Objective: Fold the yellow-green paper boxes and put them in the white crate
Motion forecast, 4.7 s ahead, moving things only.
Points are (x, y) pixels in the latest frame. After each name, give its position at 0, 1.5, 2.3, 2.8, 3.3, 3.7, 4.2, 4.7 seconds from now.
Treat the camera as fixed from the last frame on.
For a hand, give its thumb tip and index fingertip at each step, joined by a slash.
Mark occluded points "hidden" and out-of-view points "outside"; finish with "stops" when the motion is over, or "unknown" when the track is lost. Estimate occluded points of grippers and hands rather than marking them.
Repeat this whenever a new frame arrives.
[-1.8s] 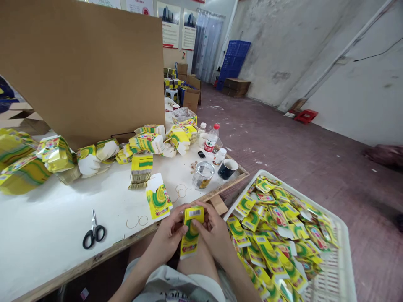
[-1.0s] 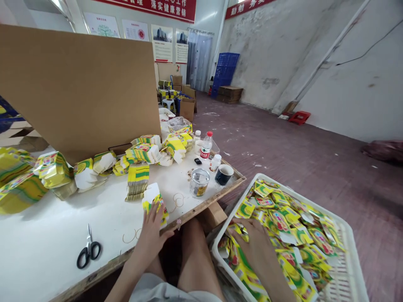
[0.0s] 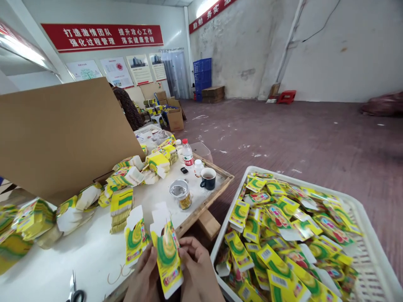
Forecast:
yellow-green paper box: (167, 254) (155, 278) (164, 285) hidden hidden hidden hidden hidden
yellow-green paper box: (135, 237) (135, 237) (135, 237) (141, 239) (142, 251) (146, 253) (151, 251) (155, 281)
right hand: (179, 247)/(177, 244) (173, 251)/(171, 240) (181, 252)/(180, 247) (151, 241)/(154, 237) (146, 257)/(153, 251) (148, 258)/(155, 253) (155, 259)/(158, 264) (159, 253)/(161, 261)

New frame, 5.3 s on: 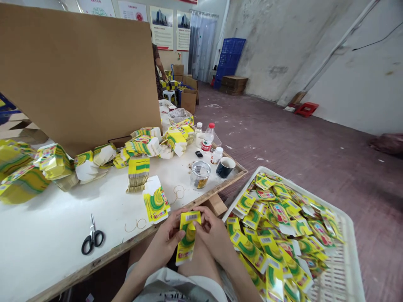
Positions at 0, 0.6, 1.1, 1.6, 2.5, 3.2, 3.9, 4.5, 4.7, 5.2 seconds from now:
yellow-green paper box: (188, 237) (198, 243) hidden hidden hidden hidden hidden hidden hidden hidden
yellow-green paper box: (156, 201) (156, 201) (156, 197) (180, 207) (185, 220) (190, 241) (176, 228) (176, 232) (174, 232) (173, 225)
left hand: (187, 231)/(189, 210) (196, 237)/(195, 217) (156, 215)/(159, 210) (170, 230)/(173, 215) (178, 220)/(168, 201) (183, 234)/(184, 213) (173, 223)/(170, 203) (172, 224)/(170, 203) (167, 223)/(164, 204) (164, 216)/(163, 200)
right hand: (195, 223)/(192, 211) (201, 219)/(196, 216) (196, 221)/(193, 220) (185, 210)/(181, 213) (189, 223)/(190, 218) (201, 216)/(198, 210) (190, 190)/(191, 183) (182, 179)/(183, 174) (178, 175)/(179, 169) (180, 171)/(179, 170)

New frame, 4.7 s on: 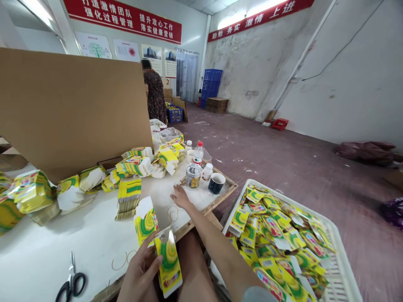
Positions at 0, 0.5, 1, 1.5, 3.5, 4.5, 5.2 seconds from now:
yellow-green paper box: (168, 262) (167, 255) (178, 261) (179, 270) (261, 272) stops
yellow-green paper box: (146, 221) (146, 221) (146, 221) (146, 221) (170, 241) (179, 265) (206, 257)
left hand: (160, 252)/(157, 229) (158, 244)/(156, 225) (173, 255)/(174, 234) (175, 258)/(176, 235) (166, 242)/(158, 223) (176, 257)/(178, 234) (173, 253)/(174, 233)
right hand: (170, 194)/(171, 188) (173, 191)/(171, 190) (180, 252)/(176, 233) (181, 244)/(176, 234) unknown

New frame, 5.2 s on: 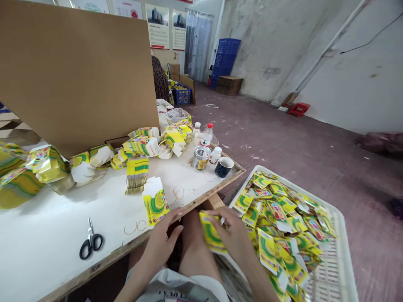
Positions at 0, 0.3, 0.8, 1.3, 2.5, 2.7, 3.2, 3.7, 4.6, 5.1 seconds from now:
yellow-green paper box: (156, 202) (162, 204) (166, 215) (171, 215) (183, 237) (183, 237) (191, 242) hidden hidden hidden
yellow-green paper box: hidden hidden (150, 201) (150, 201) (150, 201) (150, 201) (150, 201) (159, 206) (168, 217) (177, 243)
left hand: (179, 226)/(181, 209) (169, 226)/(168, 205) (160, 210)/(165, 208) (169, 211)/(169, 207) (181, 228)/(182, 209) (182, 228)/(181, 211) (184, 221)/(188, 213) (171, 220)/(169, 202) (170, 214)/(161, 198) (178, 231)/(176, 207)
right hand: (211, 216)/(210, 216) (191, 211)/(190, 207) (177, 212)/(177, 212) (178, 215)/(178, 219) (189, 221)/(187, 208) (187, 222)/(186, 210) (202, 216)/(201, 218) (173, 208)/(174, 205) (178, 216)/(181, 212) (190, 212)/(190, 213)

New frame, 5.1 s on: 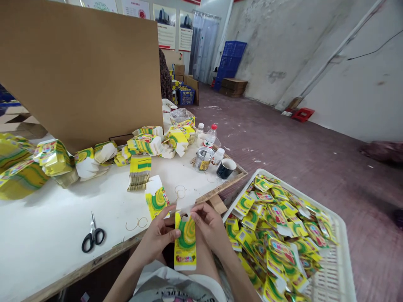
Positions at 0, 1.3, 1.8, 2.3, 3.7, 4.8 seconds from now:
yellow-green paper box: (157, 199) (162, 201) (167, 211) (174, 212) (189, 240) hidden
yellow-green paper box: hidden hidden hidden (155, 199) (155, 199) (173, 206)
left hand: (181, 229)/(179, 205) (171, 217)/(169, 201) (163, 208)/(168, 202) (172, 211)/(166, 197) (189, 230)/(190, 211) (164, 207)/(162, 195)
right hand: (194, 210)/(193, 211) (196, 213)/(196, 208) (175, 208)/(175, 207) unknown

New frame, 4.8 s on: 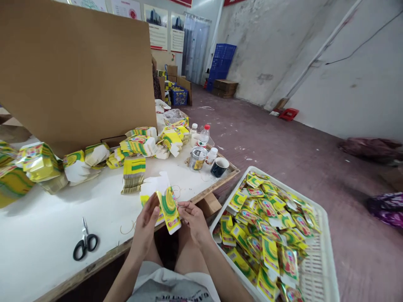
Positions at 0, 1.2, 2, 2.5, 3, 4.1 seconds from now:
yellow-green paper box: (169, 206) (195, 240) (195, 240) hidden hidden hidden
yellow-green paper box: hidden (157, 204) (157, 204) (155, 201) (166, 205) (180, 228)
left hand: (159, 208)/(157, 196) (188, 235)/(186, 207) (192, 232)/(191, 211) (170, 215)/(168, 201) (151, 210)/(150, 201) (178, 227)/(176, 209)
right hand: (178, 207)/(178, 206) (200, 216)/(199, 219) (195, 215)/(191, 211) (230, 216)/(229, 212) (176, 205)/(177, 203) (187, 215)/(186, 208)

